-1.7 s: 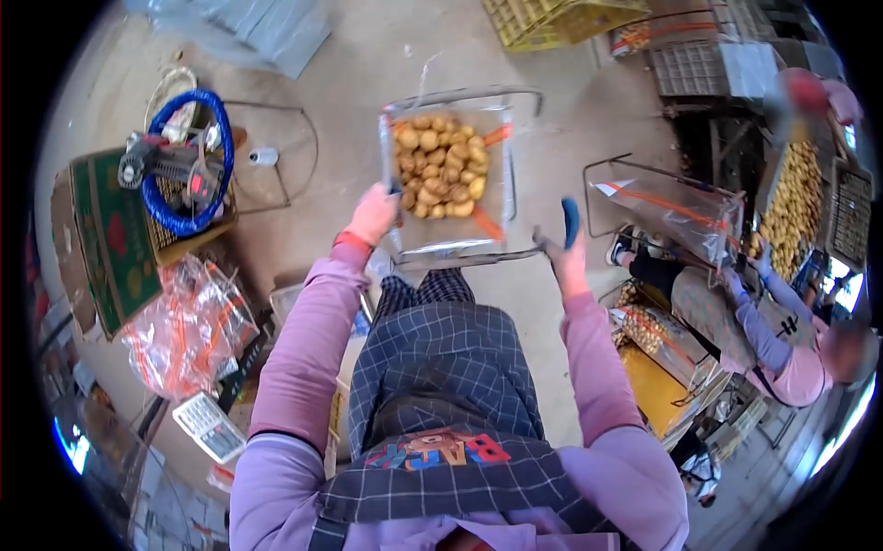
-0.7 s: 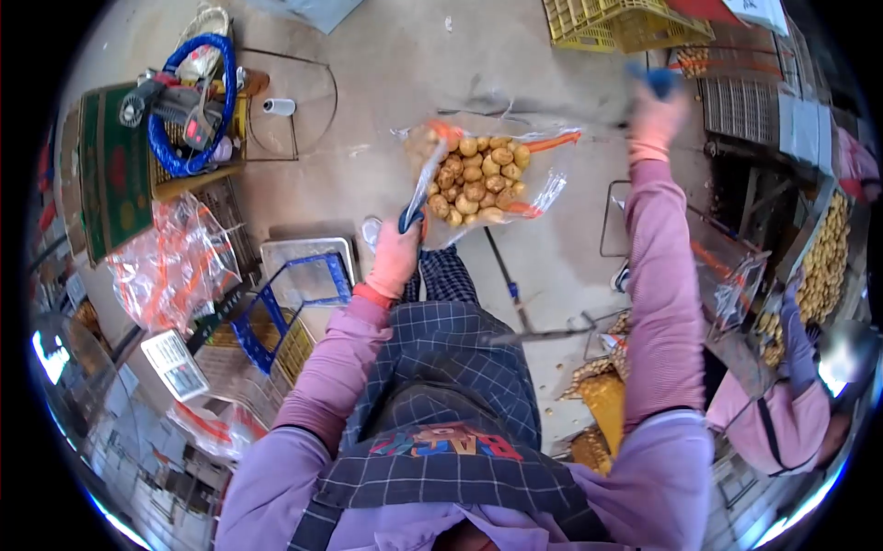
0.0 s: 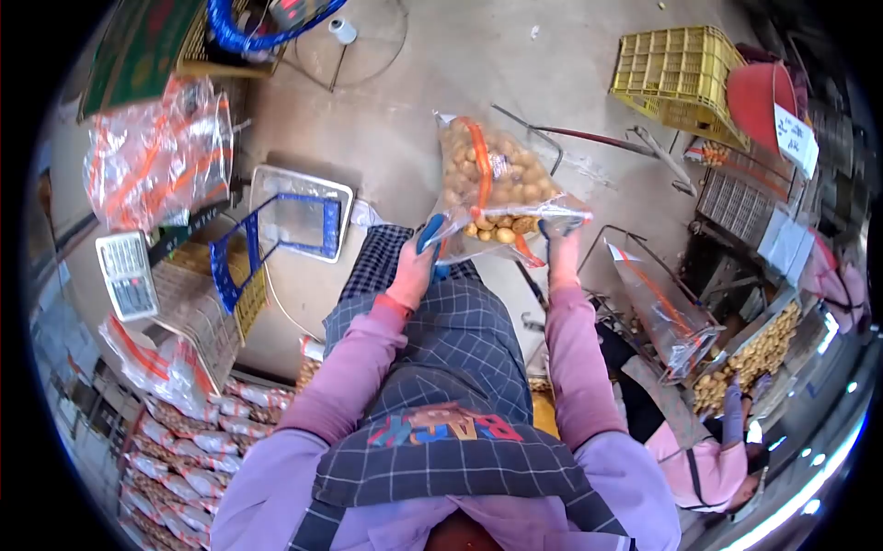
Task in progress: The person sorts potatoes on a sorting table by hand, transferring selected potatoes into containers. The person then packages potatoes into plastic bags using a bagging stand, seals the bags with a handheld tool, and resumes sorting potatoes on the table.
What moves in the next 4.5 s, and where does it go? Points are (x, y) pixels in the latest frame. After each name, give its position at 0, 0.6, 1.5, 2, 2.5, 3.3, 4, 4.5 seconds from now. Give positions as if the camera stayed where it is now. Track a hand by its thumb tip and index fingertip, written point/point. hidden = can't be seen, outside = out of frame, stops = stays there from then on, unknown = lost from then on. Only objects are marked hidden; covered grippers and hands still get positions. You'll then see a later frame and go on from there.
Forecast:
clear orange-striped bag of potatoes: (497, 186) (378, 254) (237, 283) (238, 274) stops
empty clear orange-striped plastic bag: hidden hidden (99, 201) (82, 226) (108, 270) (470, 328) (543, 215) (634, 177)
left hand: (436, 239)/(440, 222) (286, 330)/(307, 344) (238, 380)/(238, 380) (160, 349)/(155, 328) (223, 445)/(172, 393) (428, 326)/(444, 298) (475, 183)/(491, 170) (599, 145)/(605, 120)
right hand: (565, 219)/(571, 207) (466, 283)/(463, 306) (142, 235)/(143, 236) (75, 215)/(75, 210) (248, 422)/(222, 403) (502, 337)/(509, 285) (603, 249)/(604, 244) (679, 205)/(676, 198)

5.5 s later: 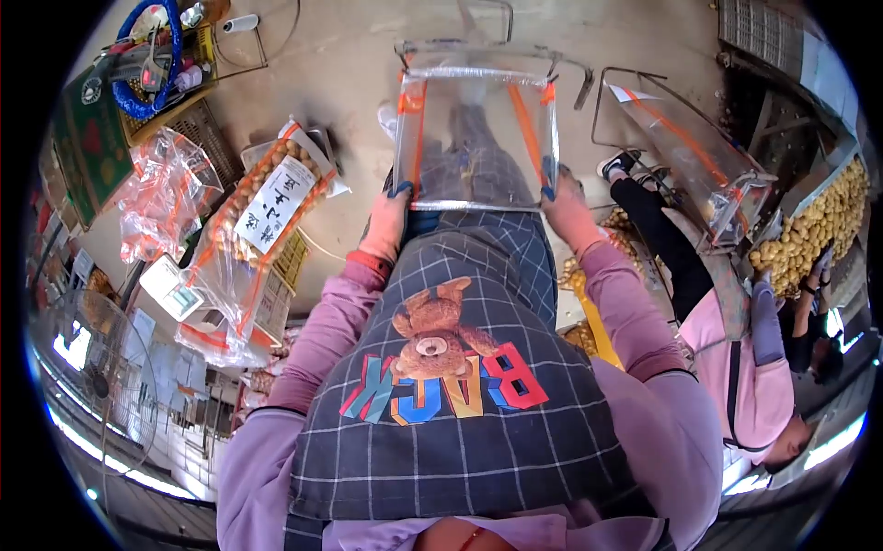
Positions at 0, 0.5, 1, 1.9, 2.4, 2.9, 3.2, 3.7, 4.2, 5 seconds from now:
empty clear orange-striped plastic bag: (477, 138) (485, 104) (342, 183) (357, 185) (364, 148) (519, 60) (466, 62) stops
metal bagging stand: (483, 124) (483, 124) (483, 124) (483, 124) (483, 124) (500, 58) (508, 40) stops
left hand: (410, 185)/(420, 191) (428, 181)/(429, 176) (263, 212)/(274, 203) (285, 195)/(297, 189) (301, 169)/(313, 164) (287, 211)/(290, 199) (214, 317)/(200, 319) (254, 274)/(252, 260) (233, 295)/(231, 279) (253, 272)/(249, 262)
right hand: (541, 191)/(549, 165) (437, 109)/(448, 92) (324, 136)/(319, 137) (309, 154)/(284, 150) (354, 123)/(347, 117) (485, 114)/(490, 107) (224, 189)/(223, 171) (215, 272)/(216, 259) (228, 285)/(229, 278) (250, 289)/(248, 279)

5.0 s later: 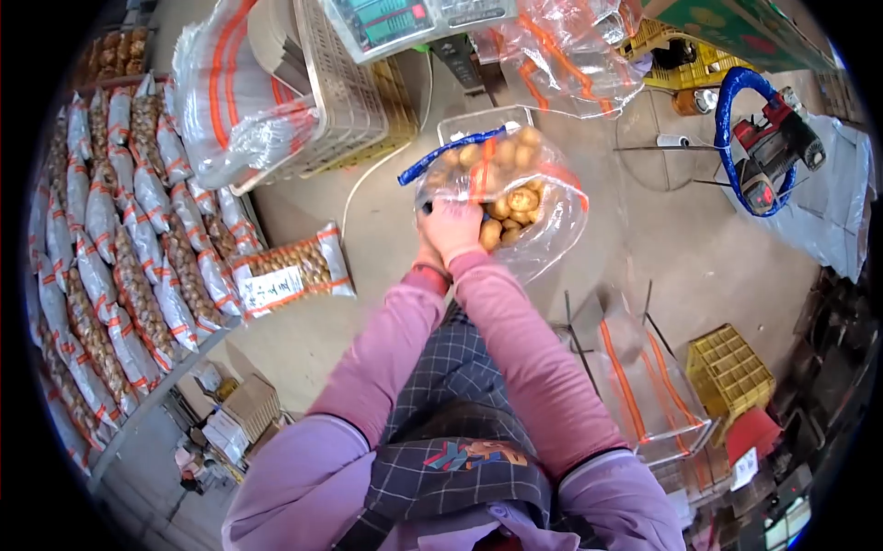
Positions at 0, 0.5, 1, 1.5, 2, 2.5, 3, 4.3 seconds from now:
empty clear orange-striped plastic bag: (642, 379) (642, 379) (642, 379) (642, 379) (642, 379) (642, 379) (642, 379) (504, 498)
metal bagging stand: (635, 386) (635, 386) (635, 386) (635, 386) (635, 386) (635, 386) (635, 386) (510, 486)
handful of potatoes: (462, 214) (675, 415) hidden hidden hidden hidden hidden hidden
handful of potatoes: hidden hidden hidden hidden (493, 174) (534, 284) (673, 466) hidden
left hand: (433, 199)/(450, 190) (619, 403)/(639, 392) (671, 448)/(670, 447) (514, 202)/(494, 176) (498, 188)/(490, 169) (503, 278)/(530, 254) (676, 461)/(674, 453) (521, 490)/(521, 486)
right hand: (421, 211)/(434, 200) (645, 453)/(663, 443) (665, 432)/(663, 424) (625, 403)/(632, 379) (507, 196)/(512, 175) (532, 302)/(553, 268) (675, 480)/(679, 470) (487, 484)/(485, 482)

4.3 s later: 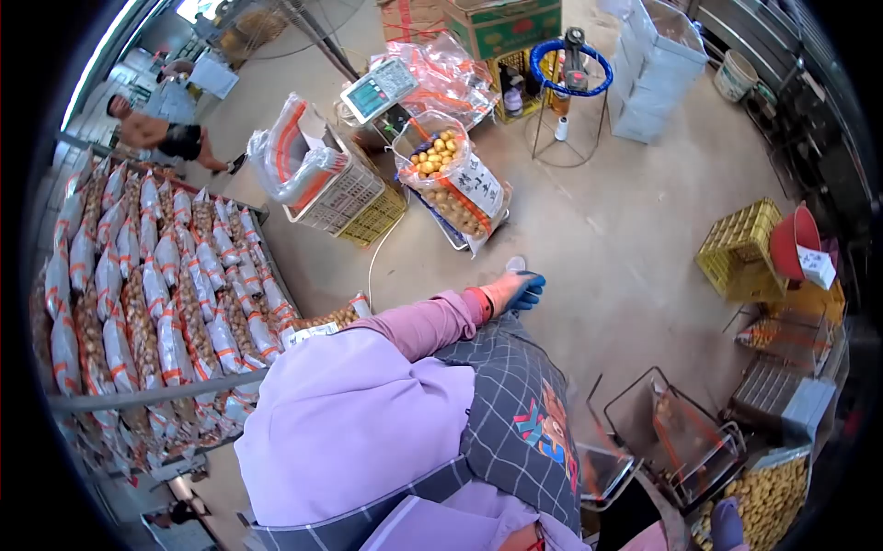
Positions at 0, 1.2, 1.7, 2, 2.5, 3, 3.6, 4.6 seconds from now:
clear orange-striped bag of potatoes: (448, 179) (448, 179) (448, 179) (448, 179) (432, 169) (436, 172) (471, 129) (425, 148)
white paper card: hidden hidden outside outside (425, 198) (427, 122) hidden (415, 120)
red and black handheld bag stitcher: (574, 62) (574, 62) (574, 62) (574, 62) (574, 62) (574, 62) (579, 62) (497, 88)
left hand: (537, 273)/(540, 281) (391, 164)/(375, 180) (388, 183)/(384, 199) (402, 169)/(391, 191) (389, 177)/(389, 183) (373, 180)/(368, 182) (438, 108)/(438, 110) (453, 103)/(448, 98)
right hand: (560, 424)/(560, 431) (525, 23)/(520, 28) outside outside (435, 159)/(437, 163) (446, 95)/(445, 96) (566, 54)/(576, 58) (484, 69)/(493, 76)

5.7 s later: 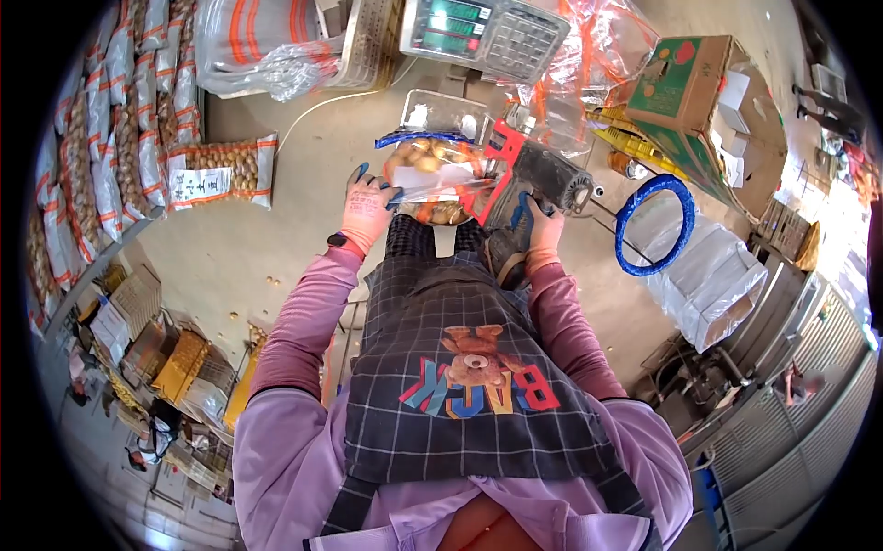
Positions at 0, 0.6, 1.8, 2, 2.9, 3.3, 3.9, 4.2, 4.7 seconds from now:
clear orange-striped bag of potatoes: (435, 179) (421, 172) (412, 178) (408, 183) (396, 219) (256, 246) (212, 223) stops
white paper card: (421, 179) hidden (419, 178) (404, 184) (315, 232) (279, 254) (201, 238) stops
red and black handheld bag stitcher: (528, 186) (486, 171) (672, 255) (673, 240) (665, 236) stops
left hand: (394, 200)/(397, 192) (383, 212)/(383, 203) (383, 176)/(383, 175) (382, 177)/(382, 177) (288, 252)/(296, 259) (158, 329)/(162, 321) (303, 288)/(309, 288) (245, 267)/(254, 265) (310, 290)/(313, 288)
right hand: (527, 196)/(530, 196) (470, 195)/(472, 193) (673, 266)/(681, 260) (675, 241)/(678, 243) (365, 242)/(369, 244) (195, 288)/(202, 289) (345, 246)/(345, 248) (469, 354)/(480, 353) (597, 274)/(602, 272)

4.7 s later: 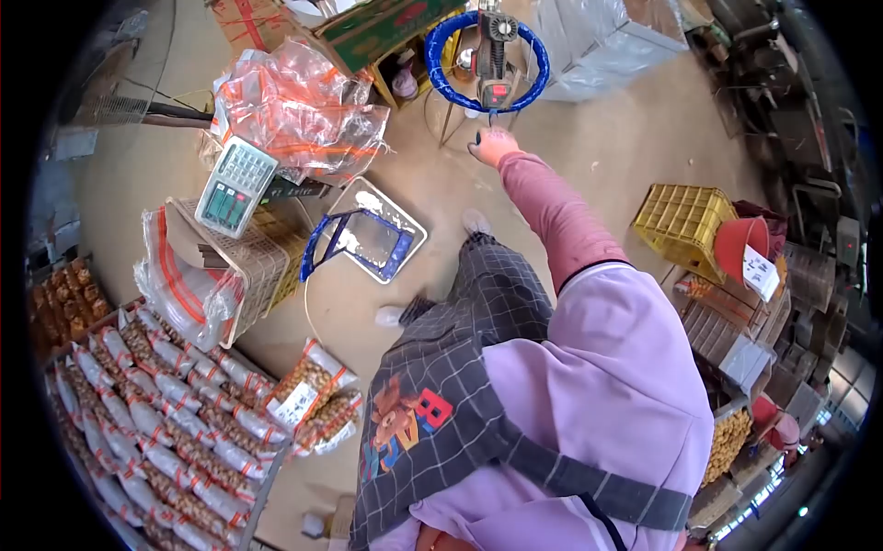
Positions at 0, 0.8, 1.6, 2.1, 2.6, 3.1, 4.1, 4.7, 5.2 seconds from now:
left hand: (355, 394)/(363, 392) (392, 392)/(398, 391) (413, 311)/(414, 310) (651, 294)/(646, 291) (725, 310)/(719, 306) (741, 376)/(737, 374) (744, 422)/(746, 425) (737, 421)/(740, 423) (734, 422)/(732, 427)
right hand: (470, 150)/(481, 143) (476, 129)/(487, 122) (649, 378)/(654, 371) (667, 417)/(668, 410) (664, 409)/(664, 409) (699, 447)/(697, 448) (717, 443)/(714, 448) (726, 430)/(724, 433) (714, 456)/(709, 461)

